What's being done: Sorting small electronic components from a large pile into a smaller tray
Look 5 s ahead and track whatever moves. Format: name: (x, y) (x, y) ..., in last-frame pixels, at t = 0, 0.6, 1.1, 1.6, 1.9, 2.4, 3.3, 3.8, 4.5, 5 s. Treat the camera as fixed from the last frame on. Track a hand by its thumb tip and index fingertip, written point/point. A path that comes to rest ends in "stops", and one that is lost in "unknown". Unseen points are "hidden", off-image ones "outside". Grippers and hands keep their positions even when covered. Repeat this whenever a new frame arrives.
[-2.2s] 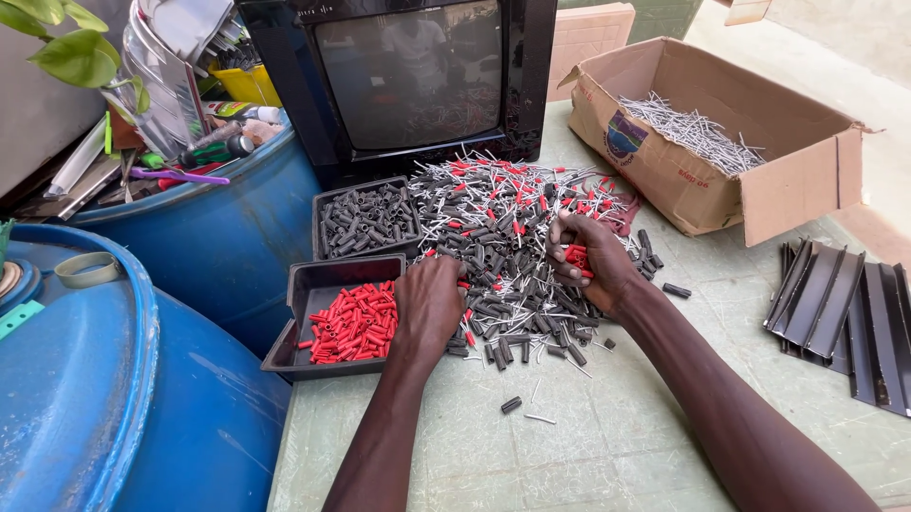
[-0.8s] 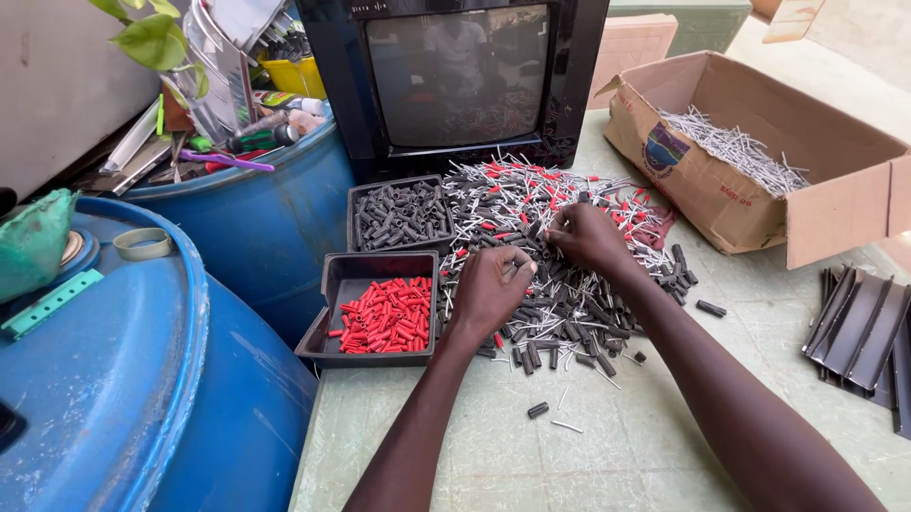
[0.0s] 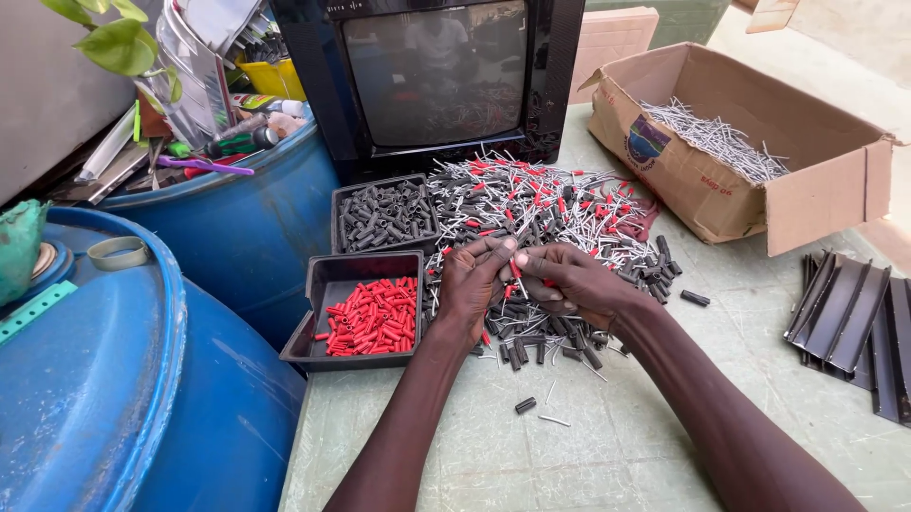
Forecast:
handful of red plastic caps: hidden hidden hidden hidden hidden (583, 260) (574, 265) (542, 281) hidden hidden
left hand: (516, 242)/(519, 250) (480, 226)/(487, 234) (499, 269)/(509, 268) (487, 298)/(496, 300) (498, 300)/(502, 271) (487, 318)/(486, 306) (494, 292)/(491, 288) (488, 252)/(497, 237) (470, 253)/(489, 236) (453, 247)/(474, 230)
right hand: (511, 262)/(518, 280) (518, 294)/(524, 317) (533, 242)/(542, 277) (524, 290)/(518, 279) (527, 293)/(529, 273) (561, 232)/(557, 231) (553, 228)/(551, 259) (524, 247)/(518, 265) (405, 211)/(413, 231) (374, 276)/(357, 247)

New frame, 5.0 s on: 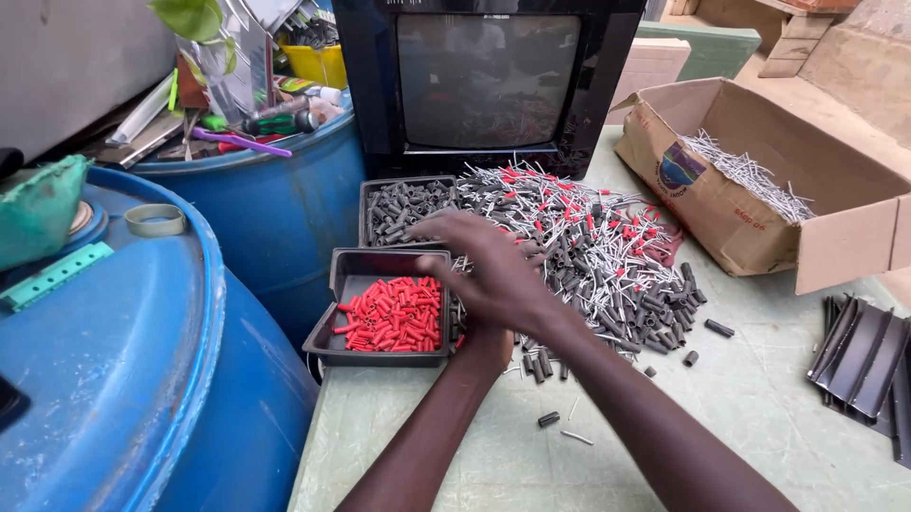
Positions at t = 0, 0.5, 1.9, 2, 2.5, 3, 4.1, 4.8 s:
left hand: (488, 248)/(508, 233) (562, 298)/(566, 265) (559, 329)/(567, 324) (563, 329)/(568, 324) (603, 309)/(602, 291) (592, 314)/(594, 306) (600, 303)/(581, 259) (566, 272)/(570, 276)
right hand: (422, 266)/(407, 235) (627, 357)/(627, 308) (621, 302)/(617, 299) (621, 312)/(614, 305) (607, 278)/(603, 272) (594, 294)/(598, 286) (593, 285)/(589, 294) (573, 307)/(562, 311)

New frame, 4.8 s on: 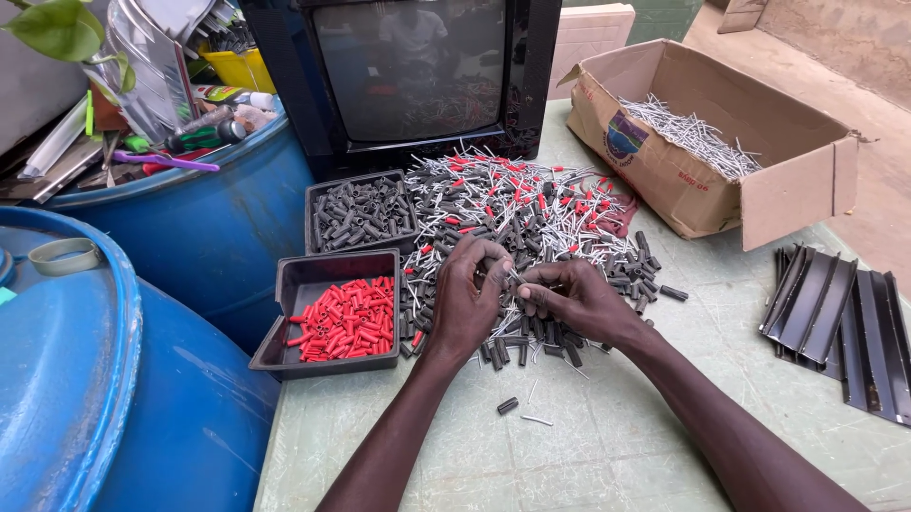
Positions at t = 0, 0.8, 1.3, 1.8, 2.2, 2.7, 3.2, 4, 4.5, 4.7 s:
left hand: (504, 257)/(510, 260) (484, 253)/(488, 254) (497, 286)/(505, 268) (508, 295)/(518, 278) (507, 294)/(515, 282) (510, 294)/(521, 286) (542, 300)/(543, 278) (512, 248)/(525, 247) (519, 251)/(531, 252) (520, 254)/(533, 255)
right hand: (519, 290)/(510, 295) (594, 242)/(585, 237) (568, 268)/(566, 269) (567, 274)/(557, 262) (548, 285)/(545, 282) (553, 267)/(550, 276) (586, 211)/(590, 249) (549, 252)/(569, 250) (567, 213)/(574, 224) (606, 193)/(591, 207)

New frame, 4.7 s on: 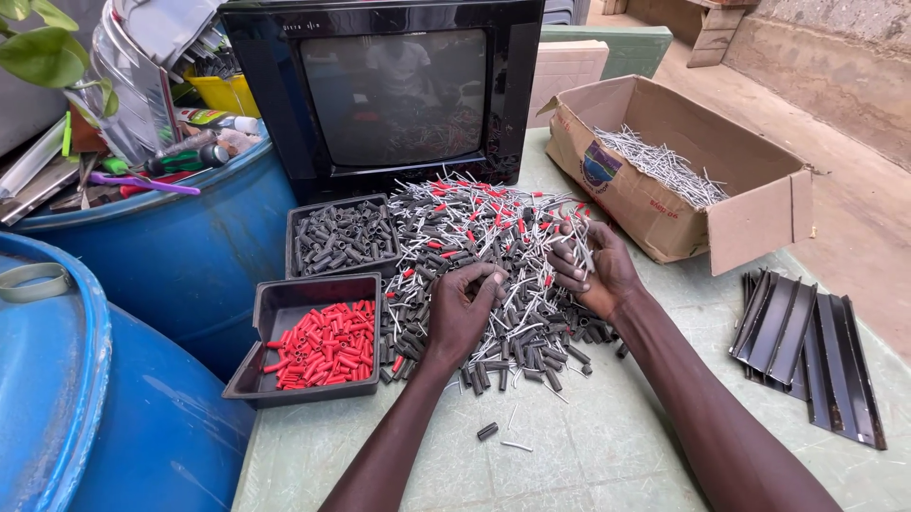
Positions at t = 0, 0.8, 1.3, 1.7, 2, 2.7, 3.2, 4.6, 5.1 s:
bunch of short white wires: (578, 249) hidden hidden hidden hidden (528, 271) (544, 268) (630, 208) hidden
left hand: (498, 275)/(510, 276) (491, 277)/(505, 274) (475, 276)/(489, 267) (486, 263)/(494, 260) (482, 258)/(482, 267) (448, 248)/(461, 262) (477, 268)/(490, 280) (480, 288)/(483, 289) (481, 279)/(483, 286)
right hand: (580, 217)/(566, 230) (546, 229)/(549, 245) (511, 266)/(512, 275) (496, 273)/(496, 292) (488, 273)/(498, 296) (520, 241)/(514, 253) (542, 232)/(534, 240) (632, 155)/(622, 164) (657, 148)/(668, 137)

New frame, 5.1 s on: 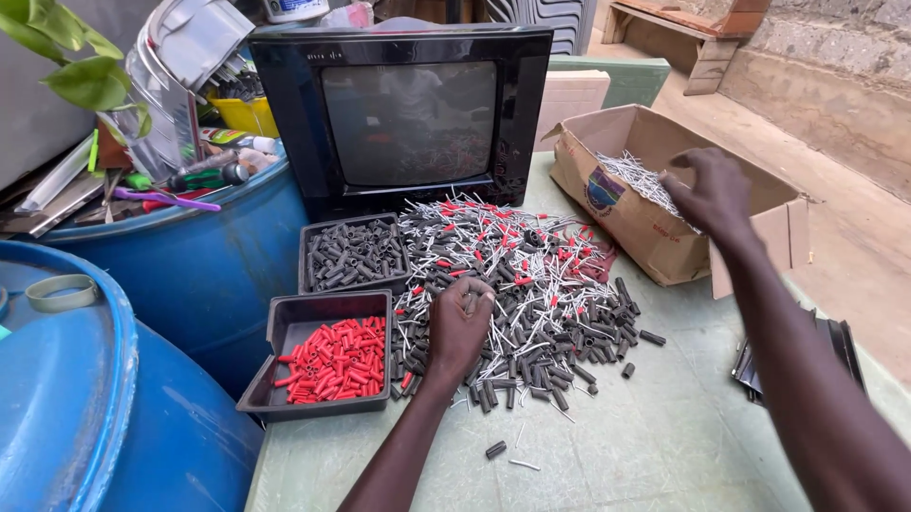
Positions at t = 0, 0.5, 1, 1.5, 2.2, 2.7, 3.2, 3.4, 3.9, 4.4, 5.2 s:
white wire with red cap: hidden (526, 278) (495, 292) (490, 294) (463, 284) hidden hidden hidden hidden hidden hidden
white wire with red cap: hidden hidden hidden hidden hidden hidden (484, 311) (481, 310) (507, 281) (559, 253) hidden
left hand: (491, 297)/(493, 304) (493, 306)/(500, 299) (496, 294)/(497, 292) (478, 276)/(491, 283) (455, 272)/(466, 281) (472, 284)/(488, 283) (470, 281)/(479, 275) (471, 283)/(483, 276) (516, 299)/(521, 307) (534, 322)/(539, 331) (506, 304)/(510, 302)
right hand: (660, 174)/(670, 164) (536, 290)/(535, 284) (502, 305)/(500, 318) (503, 309)/(514, 339) (504, 338)/(528, 367) (528, 274)/(522, 282) (492, 316)/(494, 315) (485, 323)/(496, 325) (505, 277)/(504, 280) (560, 249)/(566, 261) (530, 264)/(525, 266)

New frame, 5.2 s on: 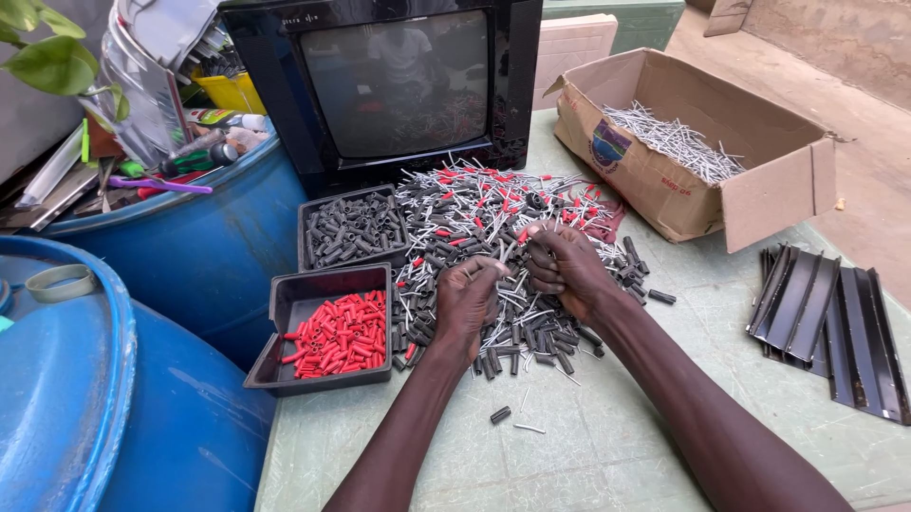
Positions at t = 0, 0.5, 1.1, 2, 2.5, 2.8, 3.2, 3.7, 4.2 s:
left hand: (505, 273)/(508, 270) (518, 271)/(520, 271) (455, 241)/(493, 249) (449, 254)/(467, 236) (495, 258)/(520, 230) (476, 255)/(487, 231) (465, 260)/(485, 242) (476, 256)/(477, 230) (485, 258)/(495, 249)
right hand: (527, 230)/(522, 233) (505, 240)/(504, 251) (636, 150)/(625, 164) (466, 294)/(460, 284) (479, 272)/(480, 276) (531, 277)/(518, 283) (507, 310)/(507, 301) (510, 282)/(507, 286) (503, 260)/(496, 274)

